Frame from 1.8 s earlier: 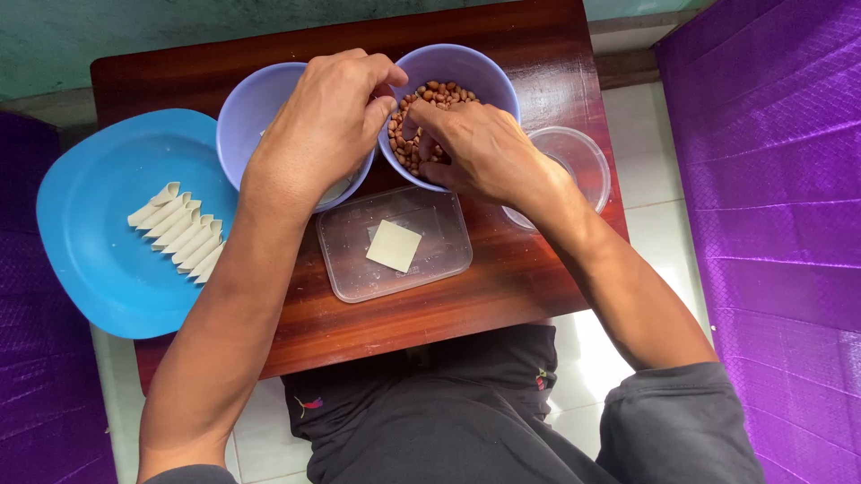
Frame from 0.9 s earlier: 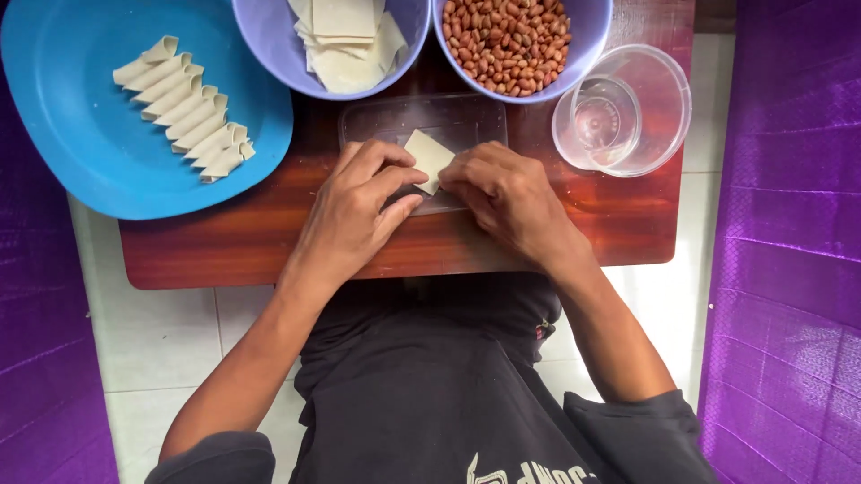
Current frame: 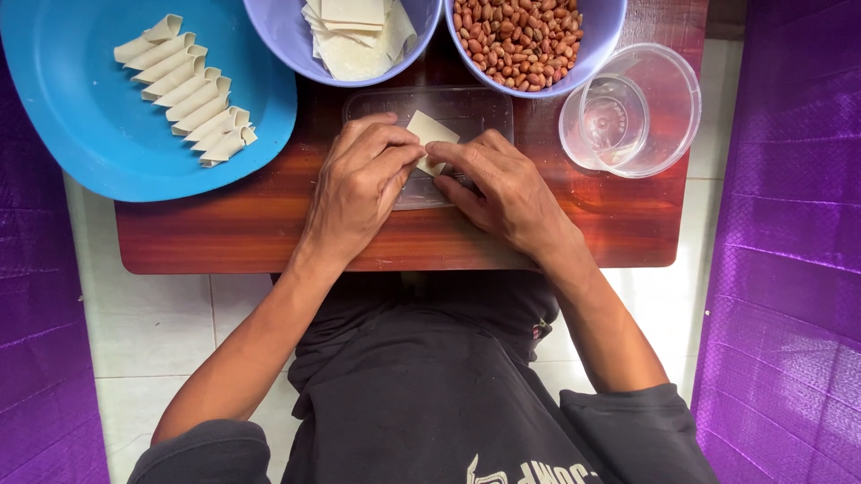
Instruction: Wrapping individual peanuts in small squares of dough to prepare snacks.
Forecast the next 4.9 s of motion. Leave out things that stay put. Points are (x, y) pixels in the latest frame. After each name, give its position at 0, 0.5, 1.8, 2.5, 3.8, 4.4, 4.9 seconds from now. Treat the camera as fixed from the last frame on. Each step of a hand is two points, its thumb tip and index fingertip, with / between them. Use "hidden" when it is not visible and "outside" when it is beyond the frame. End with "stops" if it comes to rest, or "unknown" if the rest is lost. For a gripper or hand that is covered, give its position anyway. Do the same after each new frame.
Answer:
left hand: (416, 156)/(424, 155) (429, 173)/(425, 160) (425, 164)/(425, 157) (434, 162)/(410, 165) (422, 154)/(406, 159) (420, 146)/(414, 149) (422, 149)/(411, 150)
right hand: (441, 174)/(424, 144) (435, 163)/(421, 134) (455, 146)/(452, 86) (439, 166)/(430, 116) (439, 150)/(422, 111) stops

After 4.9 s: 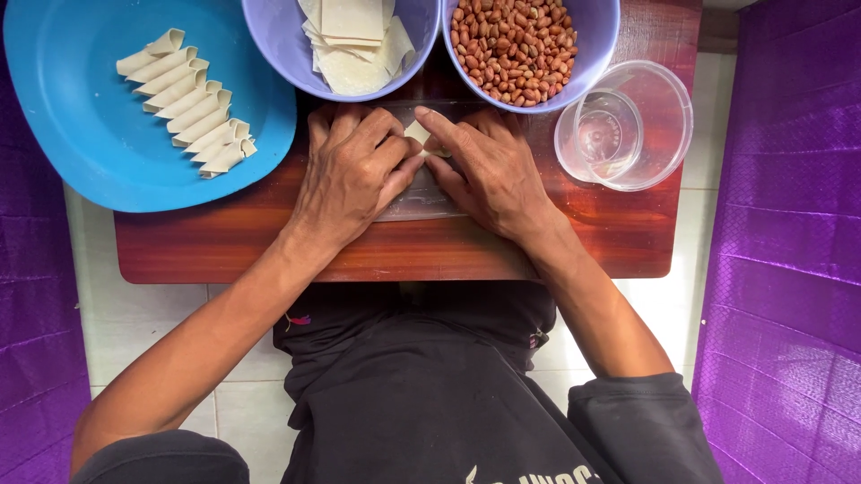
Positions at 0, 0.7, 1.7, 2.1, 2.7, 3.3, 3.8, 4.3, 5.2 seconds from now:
small square dough wrapper: (418, 137) (423, 138) (428, 155) (431, 152) (428, 156) (420, 147) (412, 155) (500, 169) (592, 172)
left hand: (419, 154)/(408, 155) (419, 161)/(405, 157) (427, 166)/(413, 165) (429, 162)/(417, 161) (428, 164)/(419, 156) (431, 176)/(440, 160) (419, 158)/(434, 191) (507, 167)/(504, 192) (596, 173)/(584, 200)
right hand: (431, 154)/(419, 113) (434, 154)/(424, 114) (442, 161)/(428, 120) (440, 160)/(431, 118) (436, 159)/(427, 117) (431, 157)/(459, 111) (430, 179)/(460, 147) (645, 186)/(673, 153) (686, 153)/(633, 149)

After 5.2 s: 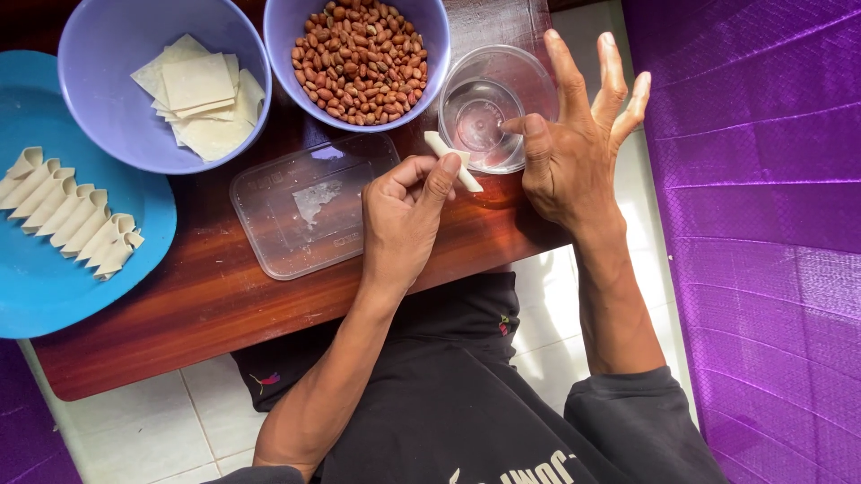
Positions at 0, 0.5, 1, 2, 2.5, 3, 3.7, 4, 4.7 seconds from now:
small square dough wrapper: (455, 161) (458, 166) (462, 167) (457, 167) (453, 165) (451, 166) (444, 168) (432, 166) (212, 251)
left hand: (455, 162)/(461, 188) (456, 169)/(467, 188) (456, 168)/(471, 188) (453, 165)/(466, 194) (447, 162)/(461, 191) (446, 165)/(460, 191) (443, 162)/(450, 186) (438, 162)/(440, 173) (263, 249)/(249, 243)
right hand: (529, 121)/(505, 125) (559, 161)/(497, 146) (521, 186)/(474, 162) (503, 186)/(463, 157) (499, 192)/(462, 164) (494, 192)/(454, 157) (502, 197)/(481, 133) (482, 201)/(476, 129) (238, 273)/(182, 200)

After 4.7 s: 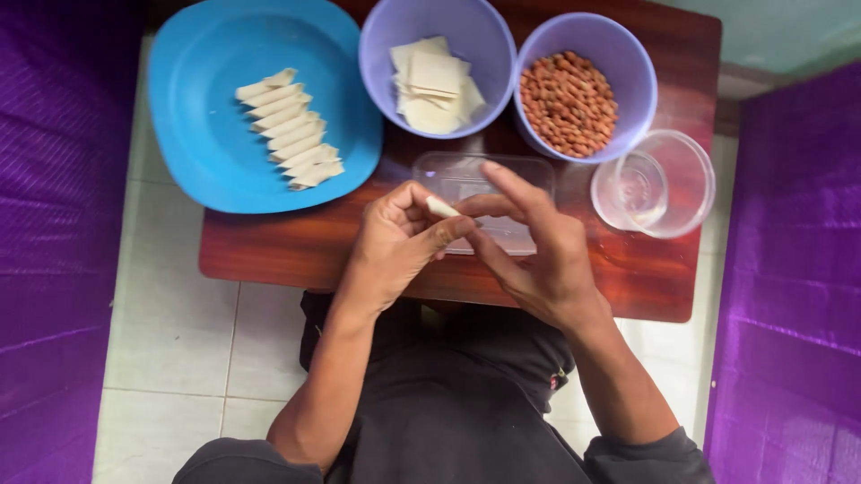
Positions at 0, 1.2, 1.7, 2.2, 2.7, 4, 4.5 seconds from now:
small square dough wrapper: (445, 210) (210, 73) (211, 71) (211, 73) (207, 66) (193, 50) (395, 164)
left hand: (473, 223)/(452, 215) (201, 83)/(206, 76) (203, 74)/(209, 74) (203, 77)/(211, 77) (196, 71)/(199, 60) (124, 59)/(128, 49) (388, 181)/(408, 178)
right hand: (465, 233)/(487, 163) (243, 63)/outside (235, 59)/outside (231, 60)/outside (236, 63)/outside (223, 52)/outside (410, 180)/(408, 119)

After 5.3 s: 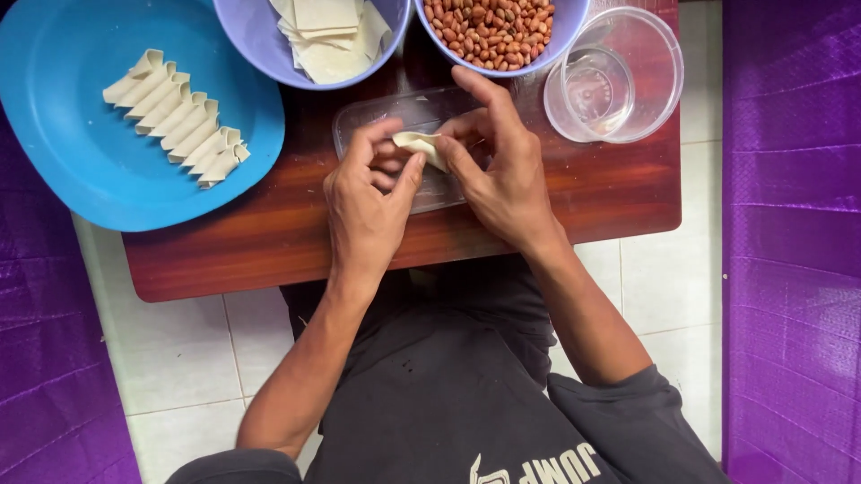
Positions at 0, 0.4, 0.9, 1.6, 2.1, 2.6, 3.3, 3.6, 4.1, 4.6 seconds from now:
small square dough wrapper: (422, 148) (414, 155) (410, 161) (409, 158) (405, 155) stops
left hand: (424, 158)/(399, 123) (412, 177)/(400, 178) (417, 179)/(404, 158) (411, 180)/(408, 164) (410, 178)/(405, 173) (412, 177)/(407, 175) (412, 177)/(408, 180) (410, 178)/(405, 177) stops
right hand: (443, 141)/(459, 67) (441, 155)/(437, 99) (428, 171)/(417, 128) (422, 177)/(419, 112) (420, 171)/(418, 109) (419, 170)/(409, 126) (418, 173)/(402, 130) (422, 172)/(411, 112) (416, 170)/(406, 120) (414, 167)/(401, 121)

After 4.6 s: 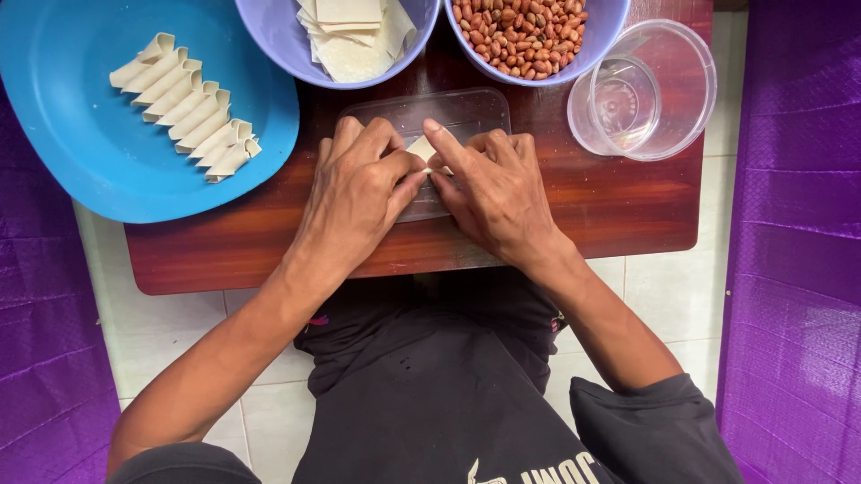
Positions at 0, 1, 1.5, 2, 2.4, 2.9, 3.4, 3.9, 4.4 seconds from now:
small square dough wrapper: (422, 155) (428, 154) (432, 147) (432, 143) (430, 144) (444, 152) (492, 168) (518, 172) (524, 171)
left hand: (424, 174)/(417, 177) (420, 167)/(417, 167) (422, 156)/(419, 158) (422, 150)/(417, 144) (423, 162)/(418, 157) (454, 173)/(468, 187) (495, 180)/(503, 193) (511, 179)/(514, 203) (516, 177)/(522, 196)
right hand: (435, 167)/(425, 119) (435, 159)/(426, 113) (439, 155)/(440, 99) (434, 153)/(444, 92) (435, 152)/(447, 86) (466, 155)/(529, 123) (504, 214)/(510, 160) (547, 215)/(529, 163) (567, 226)/(535, 173)

